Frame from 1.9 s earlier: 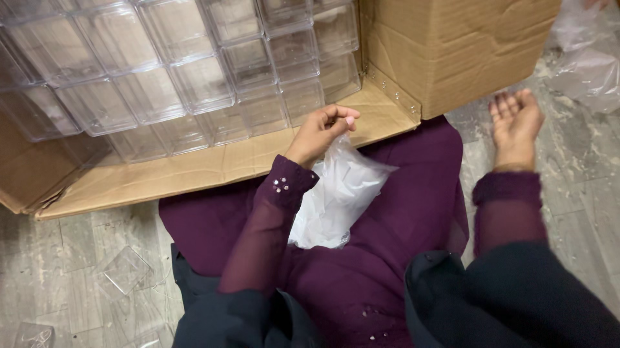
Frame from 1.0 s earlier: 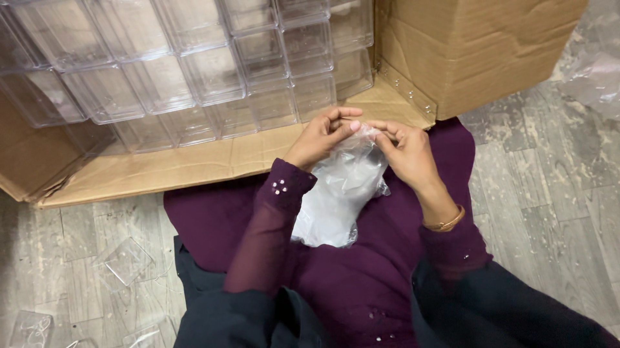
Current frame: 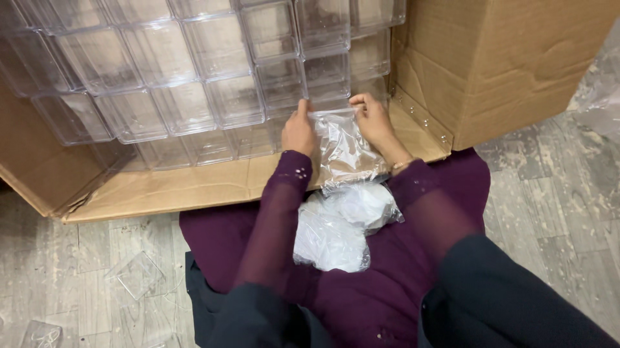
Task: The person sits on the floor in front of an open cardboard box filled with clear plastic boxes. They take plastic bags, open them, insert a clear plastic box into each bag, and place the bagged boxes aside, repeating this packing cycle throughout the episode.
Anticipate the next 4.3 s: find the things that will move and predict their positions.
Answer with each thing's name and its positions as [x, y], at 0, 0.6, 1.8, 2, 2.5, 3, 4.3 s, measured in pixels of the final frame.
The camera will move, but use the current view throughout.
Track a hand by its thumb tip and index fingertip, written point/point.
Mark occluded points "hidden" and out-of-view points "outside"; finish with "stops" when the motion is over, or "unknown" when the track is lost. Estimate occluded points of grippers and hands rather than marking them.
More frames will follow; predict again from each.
clear plastic bag: [344, 150] [379, 201] [527, 135] hidden hidden hidden hidden
clear plastic box: [334, 126] [381, 209] [527, 137] hidden hidden hidden hidden
clear plastic box: [377, 115] [377, 115] [377, 115] [377, 115] [361, 116] [325, 145] [319, 151]
left hand: [308, 121]/[310, 106] [340, 160]/[342, 163] [328, 144]/[332, 144] [329, 143]/[332, 144] [307, 135]/[312, 134] [318, 130]/[318, 108] [305, 124]/[324, 118]
right hand: [358, 107]/[353, 99] [396, 165]/[394, 158] [548, 139]/[551, 131] [549, 127]/[541, 119] [338, 116]/[382, 70] [328, 140]/[355, 100] [320, 180]/[335, 109]

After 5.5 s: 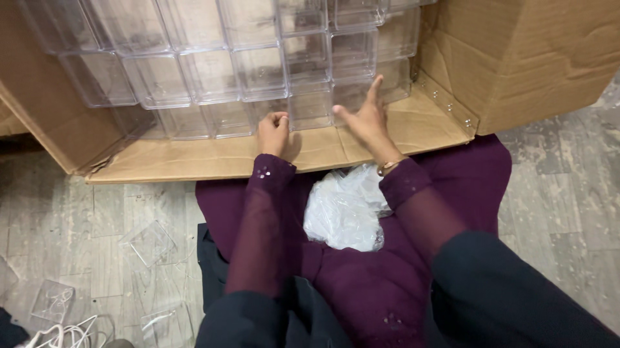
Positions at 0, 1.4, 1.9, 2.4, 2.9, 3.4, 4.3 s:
clear plastic box: [261, 73] [266, 75] [270, 78] [254, 104] [236, 124] [233, 122] [224, 126]
clear plastic box: [250, 21] [250, 21] [260, 17] [291, 63] [286, 121] [278, 119] [270, 123]
clear plastic box: hidden outside outside [341, 13] [333, 117] [322, 113] [322, 113]
clear plastic box: hidden hidden hidden outside [382, 112] [370, 113] [365, 109]
left hand: [285, 116]/[285, 113] [264, 114]/[271, 102] [271, 120]/[277, 105] [249, 122]/[250, 120] [235, 133]/[212, 120] [267, 141]/[246, 110] [263, 139]/[246, 110]

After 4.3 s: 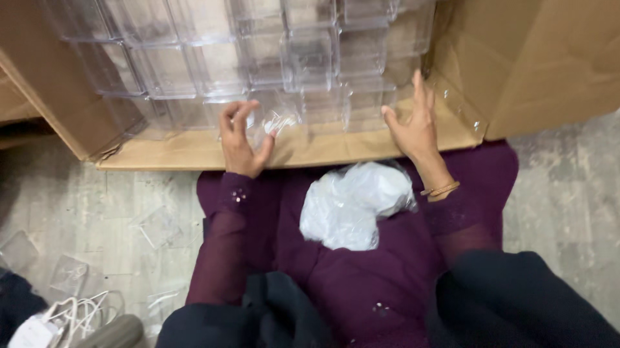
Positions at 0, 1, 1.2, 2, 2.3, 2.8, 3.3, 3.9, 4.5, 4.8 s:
clear plastic box: [225, 118] [225, 118] [225, 118] [225, 118] [225, 118] [237, 118] stops
clear plastic box: [274, 118] [311, 127] [312, 131] [311, 130] [284, 124] [284, 113] stops
clear plastic box: [369, 108] [369, 108] [369, 108] [369, 108] [369, 108] [369, 108] [378, 103] [382, 103] [381, 104] [376, 103]
left hand: [269, 132]/[253, 103] [282, 115]/[308, 93] [287, 116]/[311, 103] [288, 120]/[308, 104] [207, 115]/[205, 108] [231, 108]/[221, 106] [223, 101]/[209, 92] [236, 101]/[219, 88] [317, 71]/[305, 31] [305, 91]/[297, 54]
right hand: [380, 114]/[415, 72] [318, 166]/[338, 89] [318, 167]/[328, 92] [317, 166]/[314, 92] [291, 152]/[264, 103] [370, 97]/[385, 60] [397, 97]/[410, 78] [391, 100]/[403, 72] [401, 102]/[409, 82] [389, 109]/[395, 87]

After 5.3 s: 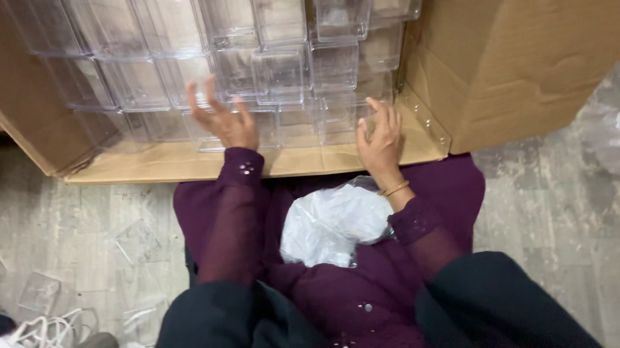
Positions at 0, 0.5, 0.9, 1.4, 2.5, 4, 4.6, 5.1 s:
clear plastic box: [215, 130] [215, 130] [215, 130] [215, 130] [186, 131] [179, 129] [158, 114] [265, 99]
clear plastic box: [368, 118] [353, 120] [349, 119] [349, 119] [339, 111] [359, 127] [352, 127] [339, 140]
clear plastic box: [136, 84] [139, 73] [216, 105] [254, 134] [244, 143] stops
left hand: [237, 102]/[212, 81] [127, 84]/[135, 82] [226, 125]/[196, 102] [157, 122]/[79, 104] [168, 114]/[164, 111] [176, 122]/[150, 93] [159, 119]/[160, 107] [285, 138]/[263, 118]
right hand: [363, 122]/[370, 99] [373, 121]/[380, 100] [253, 133]/[260, 75] [275, 145]/[264, 112] [366, 115]/[369, 91] [375, 137]/[385, 103] [377, 118]/[392, 92] [377, 112]/[382, 101]

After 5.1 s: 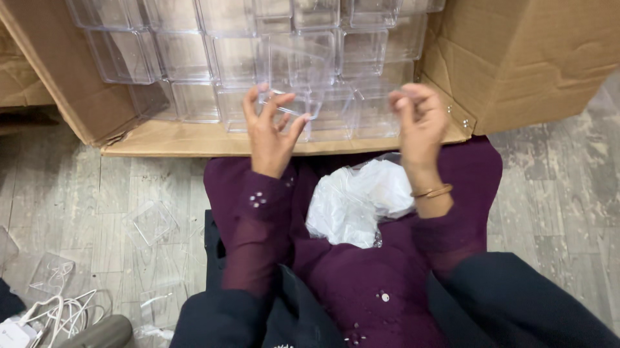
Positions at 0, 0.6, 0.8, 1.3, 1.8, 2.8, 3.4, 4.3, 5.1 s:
clear plastic box: [294, 82] [336, 137] [335, 143] [342, 156] [346, 162] [345, 164] [229, 114] [235, 110] [240, 113]
stack of white plastic bags: [383, 187] [383, 187] [383, 187] [383, 187] [383, 187] [383, 187] [383, 187] [384, 181] [400, 182]
left hand: [312, 120]/[293, 99] [337, 171]/[320, 97] [338, 181]/[322, 101] [340, 193]/[321, 104] [346, 202]/[329, 104] [357, 201]/[366, 166] [224, 122]/[190, 91] [207, 118]/[194, 81] [385, 192]/[389, 165]
right hand: [401, 97]/[406, 86] [351, 165]/[353, 128] [355, 175]/[356, 134] [353, 190]/[355, 154] [356, 200]/[364, 119] [360, 201]/[358, 125] [405, 141]/[430, 95] [393, 182]/[399, 175] [405, 166]/[415, 164]

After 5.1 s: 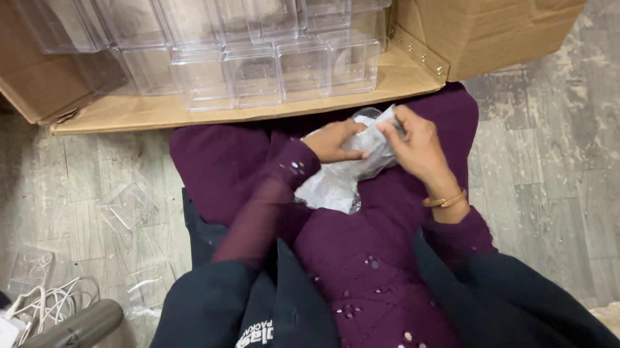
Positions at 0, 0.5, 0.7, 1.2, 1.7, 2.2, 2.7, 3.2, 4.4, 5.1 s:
stack of white plastic bags: [376, 140] [432, 38] [370, 139] [316, 169] [324, 169] [330, 125] [330, 117] [313, 157] [315, 169] [315, 169]
clear plastic bag: hidden hidden [407, 46] [343, 48] [345, 55] [298, 32] [328, 76] [311, 120] [328, 119] [365, 103]
left hand: [366, 155]/[368, 127] [335, 145]/[336, 120] [322, 139]/[307, 37] [307, 136]/[310, 128] [310, 52]/[303, 42] [356, 60]/[348, 64] [318, 123]/[310, 110] [295, 119]/[294, 108] [320, 73]/[322, 88] [324, 67]/[326, 52]
right hand: [383, 125]/[393, 123] [489, 37]/[490, 43] [388, 122]/[390, 114] [336, 113]/[332, 108] [341, 119]/[349, 109] [356, 92]/[356, 77] [358, 78]/[358, 75] [336, 97]/[332, 91] [345, 70]/[343, 71] [387, 47]/[383, 44]

